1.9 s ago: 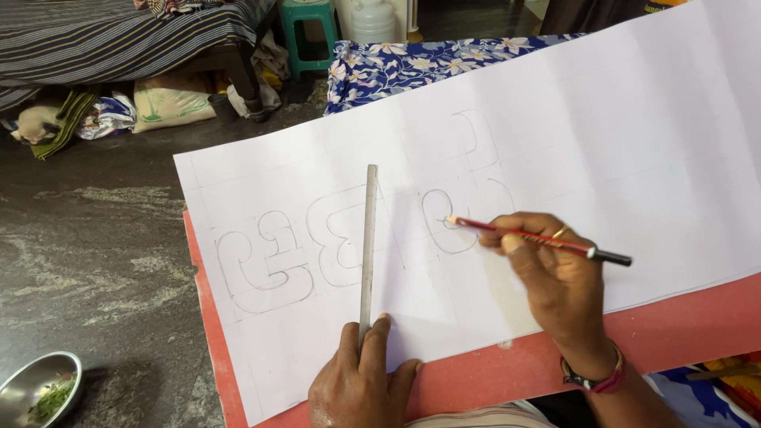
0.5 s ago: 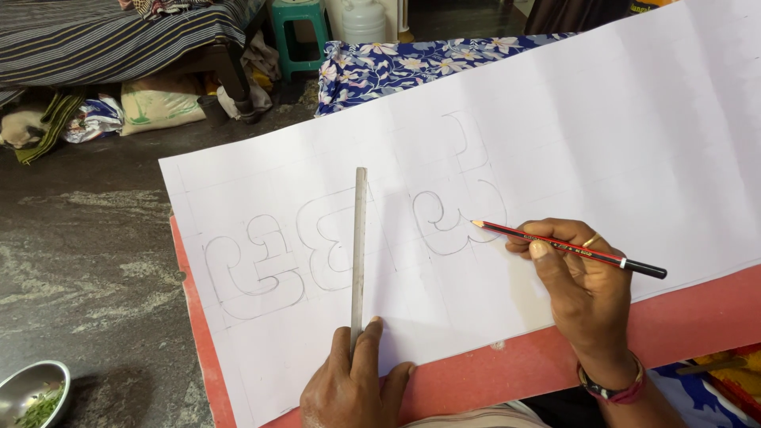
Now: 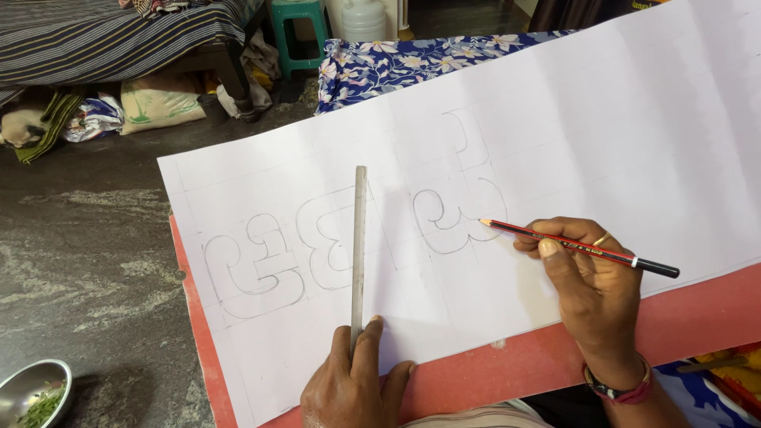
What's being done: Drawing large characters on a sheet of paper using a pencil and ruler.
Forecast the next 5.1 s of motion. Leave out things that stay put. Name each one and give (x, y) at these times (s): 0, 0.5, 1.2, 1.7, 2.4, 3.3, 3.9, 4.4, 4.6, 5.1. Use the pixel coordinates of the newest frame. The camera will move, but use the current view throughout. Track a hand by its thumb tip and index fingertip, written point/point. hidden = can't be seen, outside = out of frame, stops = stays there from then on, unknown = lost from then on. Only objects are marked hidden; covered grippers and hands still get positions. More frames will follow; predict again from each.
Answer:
red and black pencil: (579, 247) (586, 240) (575, 211) (565, 212) (576, 219) (587, 236) (583, 245) (574, 228) (596, 225) (571, 207)
right hand: (546, 243)/(539, 227) (553, 234)/(545, 220) (545, 204)/(535, 194) (536, 208)/(529, 195) (547, 212)/(539, 200) (555, 229)/(547, 216) (552, 239)/(542, 224) (544, 226)/(533, 213) (561, 217)/(553, 206) (539, 204)/(531, 190)

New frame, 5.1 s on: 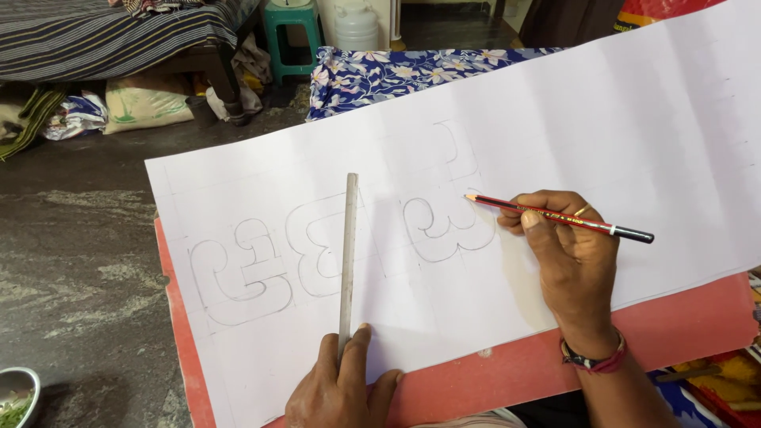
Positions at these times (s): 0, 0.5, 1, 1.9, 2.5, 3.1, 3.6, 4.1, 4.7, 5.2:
red and black pencil: (559, 218) (553, 218) (553, 219) (559, 226) (568, 238) (572, 248) (574, 251) (567, 252) (552, 223) (552, 219)
right hand: (528, 214)/(521, 201) (525, 213)/(519, 201) (525, 215)/(517, 202) (530, 222)/(522, 209) (537, 232)/(530, 219) (541, 242)/(534, 228) (543, 245)/(535, 231) (538, 246)/(530, 231) (524, 219)/(517, 206) (524, 215)/(517, 203)

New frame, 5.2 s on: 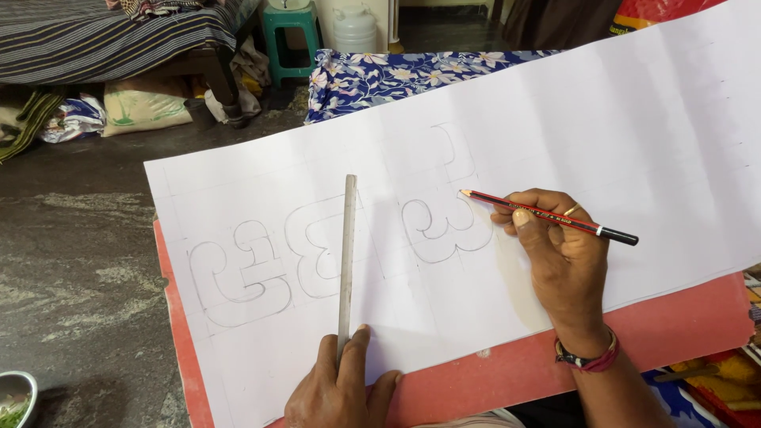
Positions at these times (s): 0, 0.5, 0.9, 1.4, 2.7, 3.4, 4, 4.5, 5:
red and black pencil: (548, 216) (556, 217) (604, 263) (612, 312) (595, 270) (554, 223) (546, 219) (552, 217) (560, 220)
right hand: (521, 213)/(514, 201) (527, 212)/(521, 200) (576, 249)/(566, 236) (573, 317)/(581, 282) (567, 260)/(545, 233) (519, 219)/(513, 205) (509, 216)/(505, 202) (516, 212)/(512, 200) (524, 214)/(520, 201)

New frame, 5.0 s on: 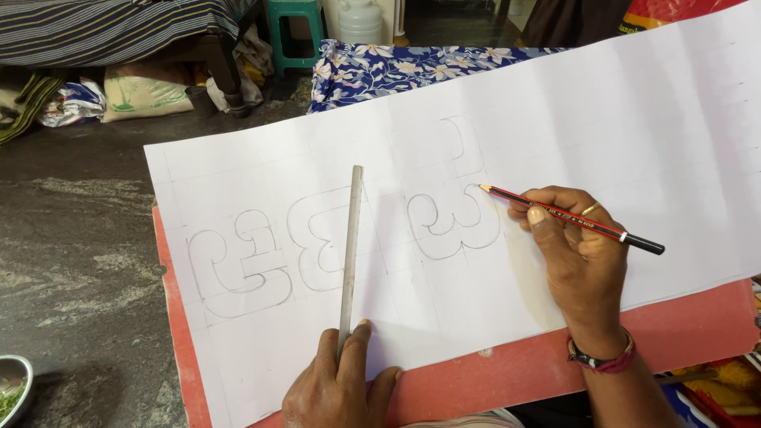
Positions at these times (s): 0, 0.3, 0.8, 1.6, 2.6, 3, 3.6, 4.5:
red and black pencil: (571, 218) (576, 222) (583, 233) (594, 250) (600, 273) (602, 256) (598, 268) (615, 294)
right hand: (535, 210)/(530, 198) (539, 214)/(536, 202) (547, 223)/(542, 211) (556, 241)/(552, 227) (562, 261)/(557, 246) (564, 246)/(558, 233) (561, 256)/(556, 242) (566, 279)/(560, 264)

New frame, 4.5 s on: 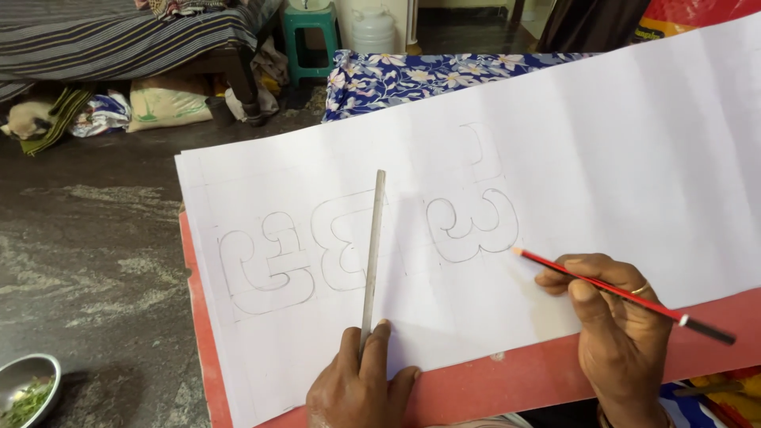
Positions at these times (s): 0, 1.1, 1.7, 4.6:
red and black pencil: (624, 295) (690, 296) (699, 295) hidden
steel ruler: (372, 259) (386, 263) (383, 263) (316, 233)
large white paper with drawn characters: (490, 218) (490, 218) (502, 214) (501, 232)
left hand: (413, 376)/(381, 320) (420, 381)/(393, 320) (417, 374)/(394, 322) (387, 339)/(351, 281)
right hand: (575, 280)/(568, 266) (633, 304)/(671, 265) (651, 295)/(681, 262) unknown

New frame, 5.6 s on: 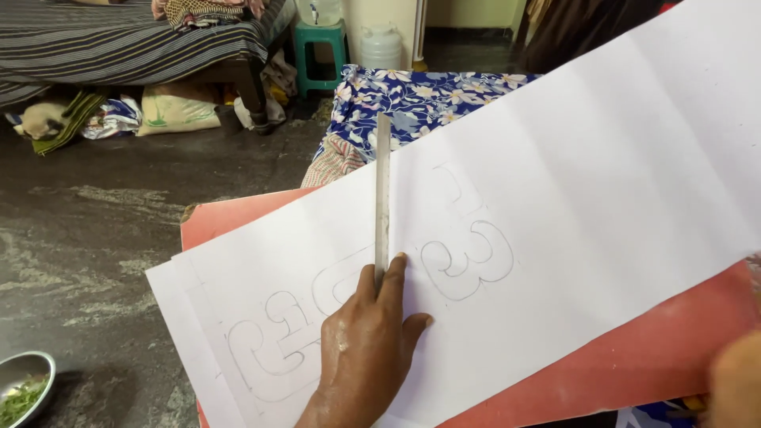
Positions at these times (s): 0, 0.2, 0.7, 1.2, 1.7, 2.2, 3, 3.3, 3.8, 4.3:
red and black pencil: hidden (621, 286) (550, 261) (541, 259) (539, 257) (538, 261) (547, 267) (541, 253) stops
right hand: (760, 282)/(714, 238) (608, 274)/(578, 246) (525, 257)/(518, 243) (515, 257)/(510, 242) (513, 256)/(508, 241) (513, 260)/(507, 244) (521, 265)/(515, 249) (515, 250)/(509, 237) stops

